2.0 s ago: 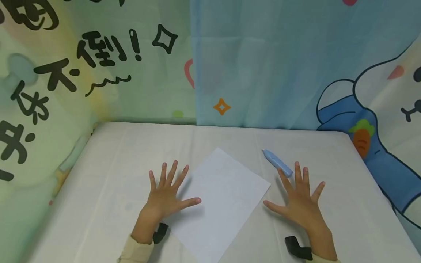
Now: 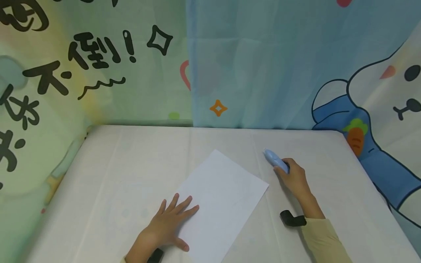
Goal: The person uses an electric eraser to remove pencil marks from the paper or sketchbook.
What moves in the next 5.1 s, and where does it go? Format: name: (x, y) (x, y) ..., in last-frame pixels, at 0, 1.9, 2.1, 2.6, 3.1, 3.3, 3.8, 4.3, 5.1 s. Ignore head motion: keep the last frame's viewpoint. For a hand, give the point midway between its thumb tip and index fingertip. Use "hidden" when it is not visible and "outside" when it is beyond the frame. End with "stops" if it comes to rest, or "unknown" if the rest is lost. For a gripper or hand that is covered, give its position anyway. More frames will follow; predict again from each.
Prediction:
light blue electric eraser: (278, 163) (292, 169) (294, 173) (293, 177) (283, 184) (278, 188) stops
right hand: (287, 162) (300, 163) (301, 165) (293, 171) (283, 179) (279, 183) (280, 185) stops

